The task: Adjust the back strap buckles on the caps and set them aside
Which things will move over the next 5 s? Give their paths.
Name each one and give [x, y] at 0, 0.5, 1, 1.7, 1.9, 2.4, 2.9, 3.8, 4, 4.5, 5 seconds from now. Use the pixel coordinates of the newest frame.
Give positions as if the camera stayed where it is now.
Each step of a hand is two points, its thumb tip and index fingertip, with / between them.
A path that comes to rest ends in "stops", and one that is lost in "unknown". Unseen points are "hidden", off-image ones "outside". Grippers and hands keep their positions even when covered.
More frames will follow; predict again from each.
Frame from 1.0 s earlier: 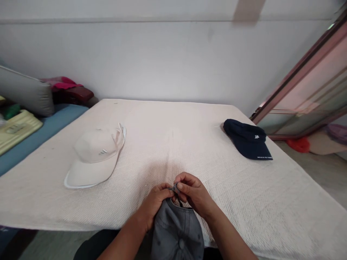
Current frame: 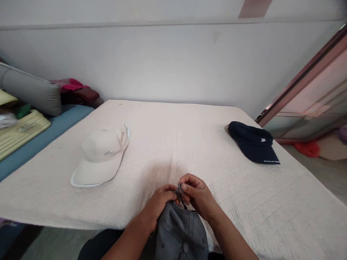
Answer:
left hand: [178, 196]/[180, 194] [179, 195]/[183, 193] [184, 191]/[185, 193] [185, 194]/[184, 194] [185, 194]/[184, 195] [184, 193]/[184, 194] [183, 191]/[182, 193] [179, 192]/[181, 192] stops
right hand: [181, 184]/[182, 185] [184, 183]/[184, 183] [184, 184]/[186, 185] [182, 189]/[184, 190] [182, 190]/[184, 191] [182, 189]/[184, 188] [180, 187]/[182, 190] [182, 185]/[181, 190] [181, 188]/[183, 191] stops

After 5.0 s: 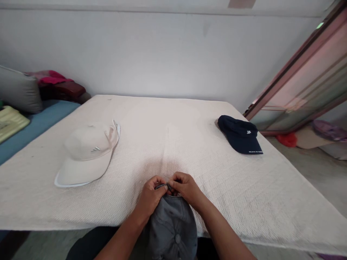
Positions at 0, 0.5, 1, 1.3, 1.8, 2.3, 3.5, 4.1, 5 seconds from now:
left hand: [168, 186]/[166, 186] [170, 187]/[169, 187] [171, 186]/[169, 186] [171, 188]/[169, 187] [170, 185]/[169, 186] [170, 186]/[168, 185] [168, 186]/[168, 188] [168, 187]/[165, 190] [169, 192]/[165, 194]
right hand: [169, 183]/[172, 186] [170, 183]/[174, 187] [170, 182]/[172, 185] [170, 182]/[172, 185] [171, 182]/[171, 186] [171, 184]/[173, 184] [169, 185]/[170, 186] [172, 191]/[168, 185] [172, 198]/[170, 189]

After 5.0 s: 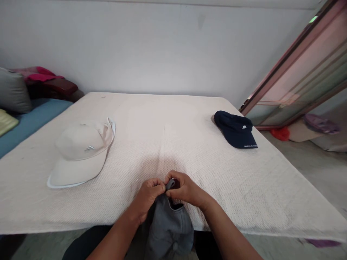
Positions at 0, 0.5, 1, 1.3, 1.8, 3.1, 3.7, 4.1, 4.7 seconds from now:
gray baseball cap: [169, 227] [169, 227] [169, 228] [170, 228] [170, 228] [171, 229] [172, 230] [172, 231] [172, 234]
left hand: [166, 189]/[161, 191] [165, 186]/[164, 188] [166, 188]/[163, 187] [167, 187]/[163, 187] [166, 186]/[163, 188] [168, 190]/[164, 190] [170, 190]/[165, 192] [171, 191]/[165, 193] [171, 198]/[171, 199]
right hand: [169, 194]/[166, 185] [168, 193]/[166, 185] [167, 192]/[165, 184] [167, 182]/[168, 182] [167, 182]/[169, 186] [169, 185]/[171, 187] [173, 189]/[174, 189] [173, 191]/[174, 191] [174, 173]/[176, 177]

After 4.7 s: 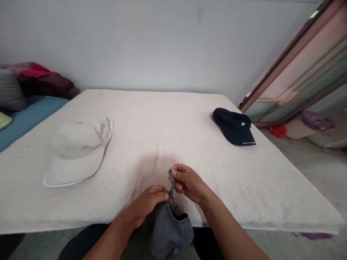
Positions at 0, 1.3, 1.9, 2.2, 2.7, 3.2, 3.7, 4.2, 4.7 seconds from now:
left hand: [169, 195]/[169, 197] [169, 187]/[167, 191] [171, 187]/[166, 187] [171, 187]/[164, 187] [171, 188]/[166, 187] [171, 187]/[166, 187] [171, 187]/[165, 187] [169, 187]/[166, 189] [166, 194]/[164, 194]
right hand: [172, 170]/[174, 175] [173, 186]/[172, 183] [173, 187]/[172, 184] [174, 188]/[172, 184] [174, 188]/[172, 185] [173, 185]/[172, 183] [174, 188]/[172, 185] [173, 189]/[170, 185] [173, 196]/[167, 189]

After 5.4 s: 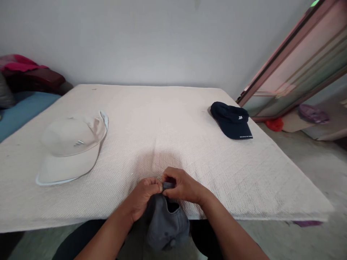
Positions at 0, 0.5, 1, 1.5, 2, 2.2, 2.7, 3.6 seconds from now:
gray baseball cap: [168, 224] [167, 221] [167, 222] [169, 221] [168, 221] [166, 221] [166, 224] [173, 200]
left hand: [162, 191]/[160, 191] [158, 187]/[154, 188] [157, 182]/[160, 185] [161, 184]/[158, 188] [155, 186]/[146, 190] [154, 184]/[146, 189] [151, 176]/[145, 185] [152, 172]/[162, 174]
right hand: [168, 192]/[166, 185] [167, 189]/[169, 182] [165, 188]/[165, 181] [163, 189]/[162, 183] [164, 193]/[161, 186] [161, 194]/[165, 191] [168, 193]/[172, 194] [186, 153]/[186, 156]

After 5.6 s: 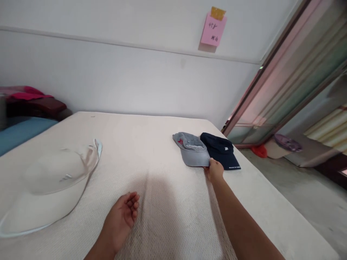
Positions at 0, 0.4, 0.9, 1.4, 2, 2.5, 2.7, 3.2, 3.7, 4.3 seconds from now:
beige baseball cap: [50, 184] [50, 184] [50, 184] [57, 173] [152, 194] [140, 239] [144, 252] [151, 255] outside outside
left hand: [135, 195]/[135, 194] [92, 205]/[88, 205] [62, 219]/[58, 221] [69, 192]/[72, 198] unknown

